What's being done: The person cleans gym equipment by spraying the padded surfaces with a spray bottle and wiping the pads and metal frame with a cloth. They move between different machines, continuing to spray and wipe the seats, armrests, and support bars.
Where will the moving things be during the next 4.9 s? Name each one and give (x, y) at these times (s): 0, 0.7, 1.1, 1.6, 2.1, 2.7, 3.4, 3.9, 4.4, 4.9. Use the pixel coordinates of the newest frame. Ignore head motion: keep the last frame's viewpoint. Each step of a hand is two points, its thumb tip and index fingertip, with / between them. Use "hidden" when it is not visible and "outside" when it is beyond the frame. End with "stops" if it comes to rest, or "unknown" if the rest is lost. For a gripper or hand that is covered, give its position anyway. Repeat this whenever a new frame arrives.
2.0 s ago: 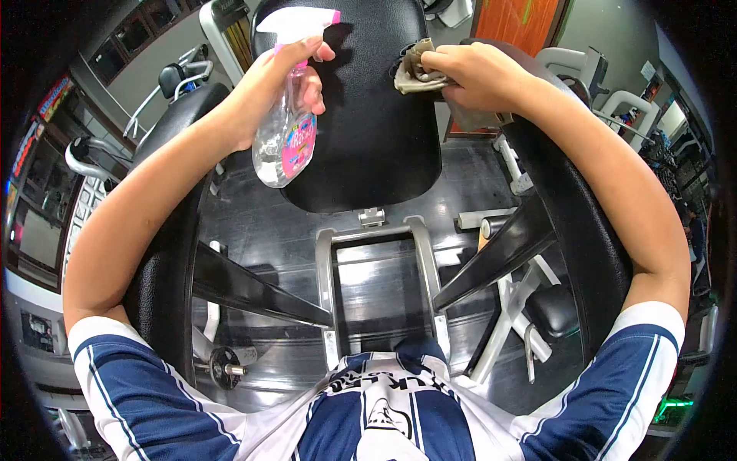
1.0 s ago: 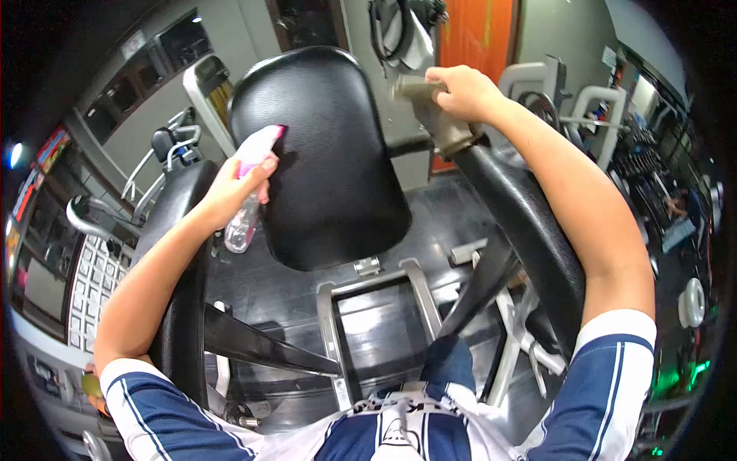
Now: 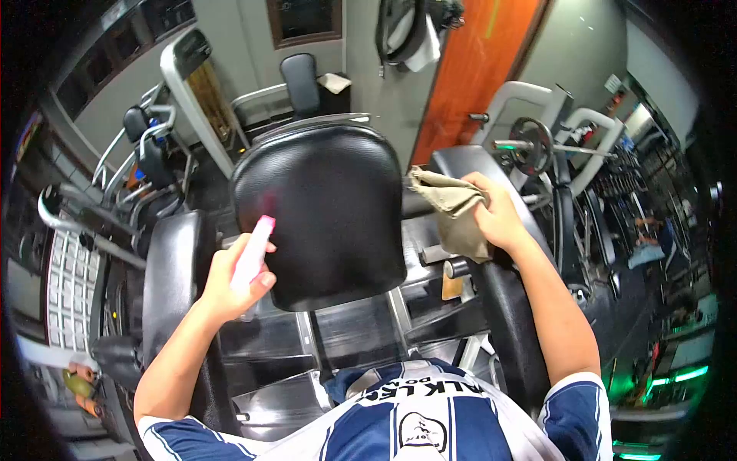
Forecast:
clear spray bottle with pink and white nozzle: (250, 263) (259, 264) (264, 260) (271, 271) (272, 312) (124, 438) outside (144, 448) stops
beige cleaning cloth: (455, 212) (447, 202) (450, 202) (438, 218) (438, 205) (433, 210) (437, 159) (120, 253) (156, 256) (138, 270)
left hand: (275, 274)/(270, 248) (277, 280)/(272, 248) (282, 273)/(276, 243) (297, 278)/(288, 255) (383, 297)/(328, 231) (130, 423)/(111, 376) outside (150, 439)/(138, 435) stops
right hand: (471, 195)/(460, 183) (463, 187)/(453, 178) (463, 187)/(455, 179) (455, 204)/(441, 192) (443, 183)/(425, 173) (441, 187)/(428, 176) (454, 143)/(443, 125) (149, 255)/(127, 238) (171, 243)/(154, 242) (149, 253)/(136, 247)

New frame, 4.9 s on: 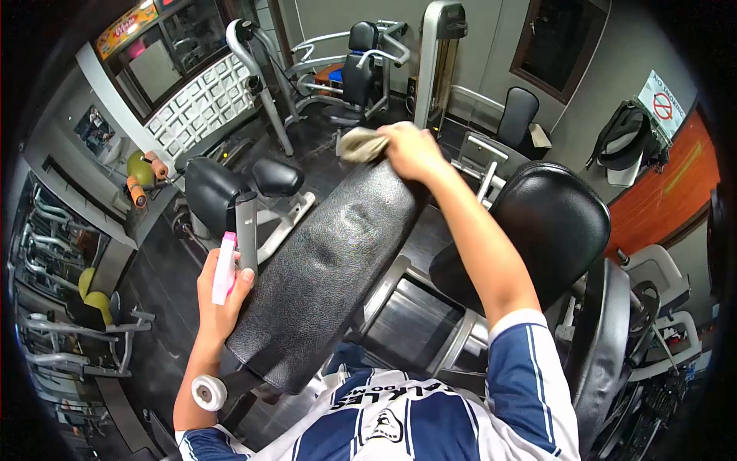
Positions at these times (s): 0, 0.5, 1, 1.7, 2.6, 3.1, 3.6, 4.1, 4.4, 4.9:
clear spray bottle with pink and white nozzle: (226, 272) (233, 268) (214, 272) (161, 444) (351, 406) (334, 412) (358, 404) (343, 408) (364, 390) (361, 386)
beige cleaning cloth: (364, 144) (389, 180) (352, 220) (246, 332) (329, 298) (455, 142) (317, 340) (457, 171) (352, 316) (425, 210)
left hand: (250, 268)/(238, 255) (256, 268)/(243, 254) (241, 267)/(227, 251) (155, 452)/(126, 412) (372, 414)/(372, 398) (354, 420)/(353, 406) (370, 417)/(374, 400) (361, 416)/(358, 402) (371, 401)/(371, 383) (372, 395)/(370, 379)
right hand: (390, 143)/(378, 128) (408, 201)/(393, 174) (385, 229)/(361, 206) (274, 366)/(238, 358) (352, 304)/(330, 295) (455, 158)/(461, 149) (336, 350)/(317, 354) (444, 180)/(451, 179) (350, 338)/(348, 319) (456, 193)/(447, 174)

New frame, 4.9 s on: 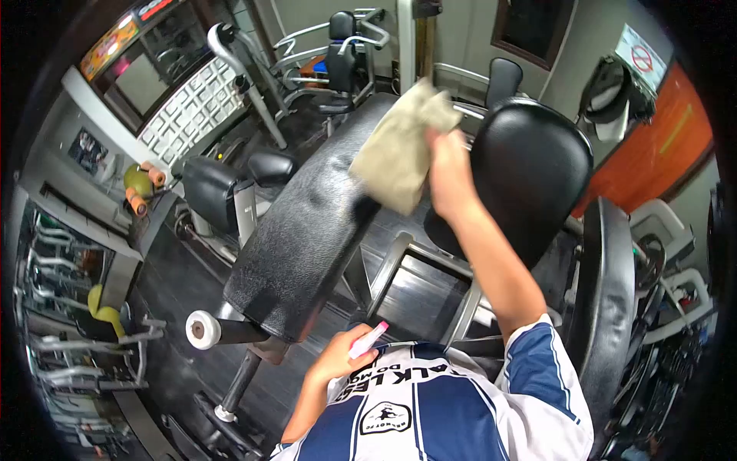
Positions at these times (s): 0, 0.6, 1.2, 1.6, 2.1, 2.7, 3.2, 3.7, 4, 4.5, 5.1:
clear spray bottle with pink and white nozzle: (366, 342) (353, 345) (352, 332) (351, 323) (396, 275) (507, 288) (539, 299) (553, 335) (558, 355) (598, 383) (593, 401)
beige cleaning cloth: (403, 148) (358, 96) (298, 295) (369, 247) (443, 243) (541, 275) (565, 295) (567, 296) (560, 279) (561, 283) (551, 281)
left hand: (378, 350)/(374, 335) (361, 352)/(358, 339) (371, 334)/(369, 317) (371, 325)/(365, 312) (415, 273)/(411, 246) (520, 300)/(531, 281) (556, 305)/(559, 279) (550, 327)/(559, 292) (537, 272)/(561, 257) (551, 271)/(559, 269) (553, 266)/(558, 224)
right hand: (429, 127)/(419, 114) (372, 93)/(371, 88) (312, 332)/(291, 325) (365, 266)/(361, 260) (459, 229)/(446, 217) (550, 283)/(551, 272) (518, 320)/(554, 291) (544, 339)/(568, 313) (553, 351)/(569, 332) (611, 360)/(602, 365) (617, 371)/(606, 381)

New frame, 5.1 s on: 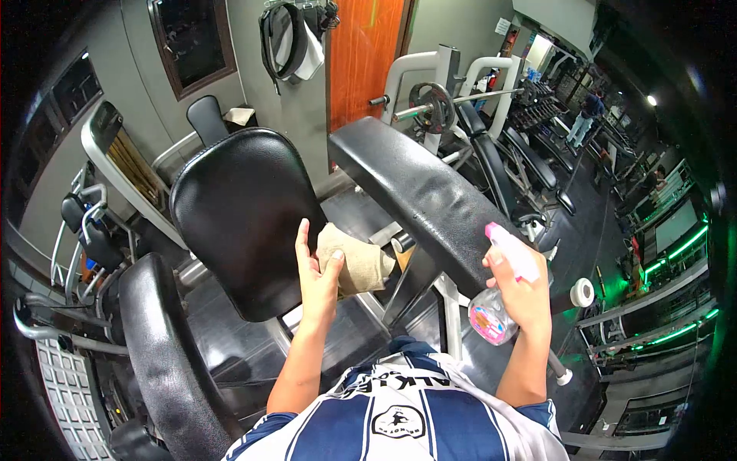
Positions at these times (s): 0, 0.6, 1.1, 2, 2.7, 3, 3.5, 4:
clear spray bottle with pink and white nozzle: (502, 288) (538, 339) (529, 334) (523, 336) (519, 334) (522, 330) (509, 307) (498, 303)
beige cleaning cloth: (355, 260) (394, 262) (517, 236) (534, 259) (389, 120) (435, 193) (376, 145) (402, 182)
left hand: (341, 252)/(309, 216) (363, 252)/(394, 241) (498, 248)/(520, 215) (522, 283)/(560, 265) (396, 127)/(386, 120) (434, 223)/(449, 195) (385, 147)/(374, 136) (395, 196)/(408, 173)
right hand: (491, 249)/(495, 260) (530, 323)/(537, 319) (530, 329)/(518, 319) (526, 335)/(514, 320) (525, 334)/(512, 320) (527, 331)/(512, 320) (490, 306)/(496, 293) (483, 307)/(487, 292)

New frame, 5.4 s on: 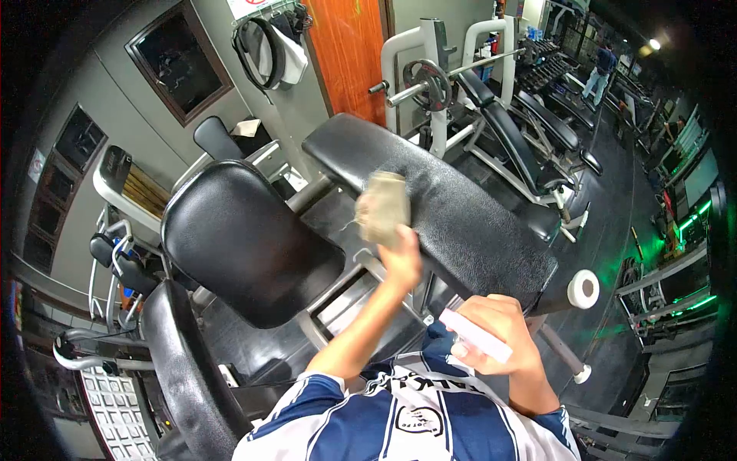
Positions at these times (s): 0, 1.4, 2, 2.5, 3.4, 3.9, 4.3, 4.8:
clear spray bottle with pink and white nozzle: (472, 339) (470, 393) (456, 371) (452, 347) (490, 345) (474, 340) (481, 332) (480, 335)
beige cleaning cloth: (385, 207) (427, 251) (482, 231) (416, 177) (357, 109) (404, 204) (403, 165) (445, 170)
left hand: (402, 221)/(386, 198) (430, 256)/(441, 251) (473, 256)/(499, 215) (431, 202)/(422, 167) (363, 115)/(353, 108) (408, 229)/(410, 197) (405, 177)/(404, 155) (455, 188)/(448, 166)
right hand: (452, 347)/(453, 321) (453, 405)/(453, 387) (440, 385)/(439, 371) (435, 356)/(439, 348) (478, 344)/(470, 335) (464, 336)/(461, 322) (469, 326)/(470, 309) (464, 339)/(463, 318)

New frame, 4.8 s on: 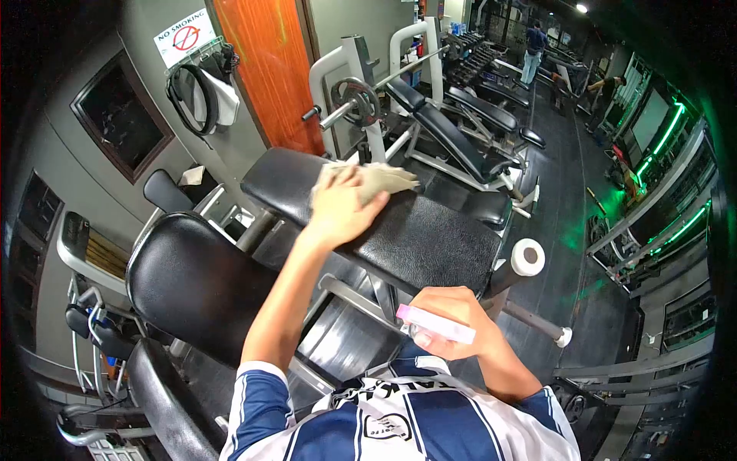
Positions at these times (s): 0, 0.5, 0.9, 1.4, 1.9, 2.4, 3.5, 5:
clear spray bottle with pink and white nozzle: (433, 326) (428, 339) (422, 341) (424, 338) (425, 338) (422, 335) (440, 324) (470, 372)
beige cleaning cloth: (371, 181) (330, 183) (350, 151) (367, 227) (263, 121) (298, 176) (382, 249) (438, 323)
left hand: (383, 195)/(374, 177) (321, 193)/(323, 173) (350, 156)/(334, 157) (352, 248)/(377, 221) (264, 135)/(256, 125) (308, 195)/(305, 169) (414, 273)/(405, 243) (450, 322)/(440, 312)
right hand: (417, 334)/(411, 315) (405, 345)/(406, 323) (402, 348)/(401, 325) (403, 345)/(401, 324) (406, 345)/(406, 324) (402, 347)/(401, 323) (440, 323)/(443, 301) (464, 371)/(461, 364)

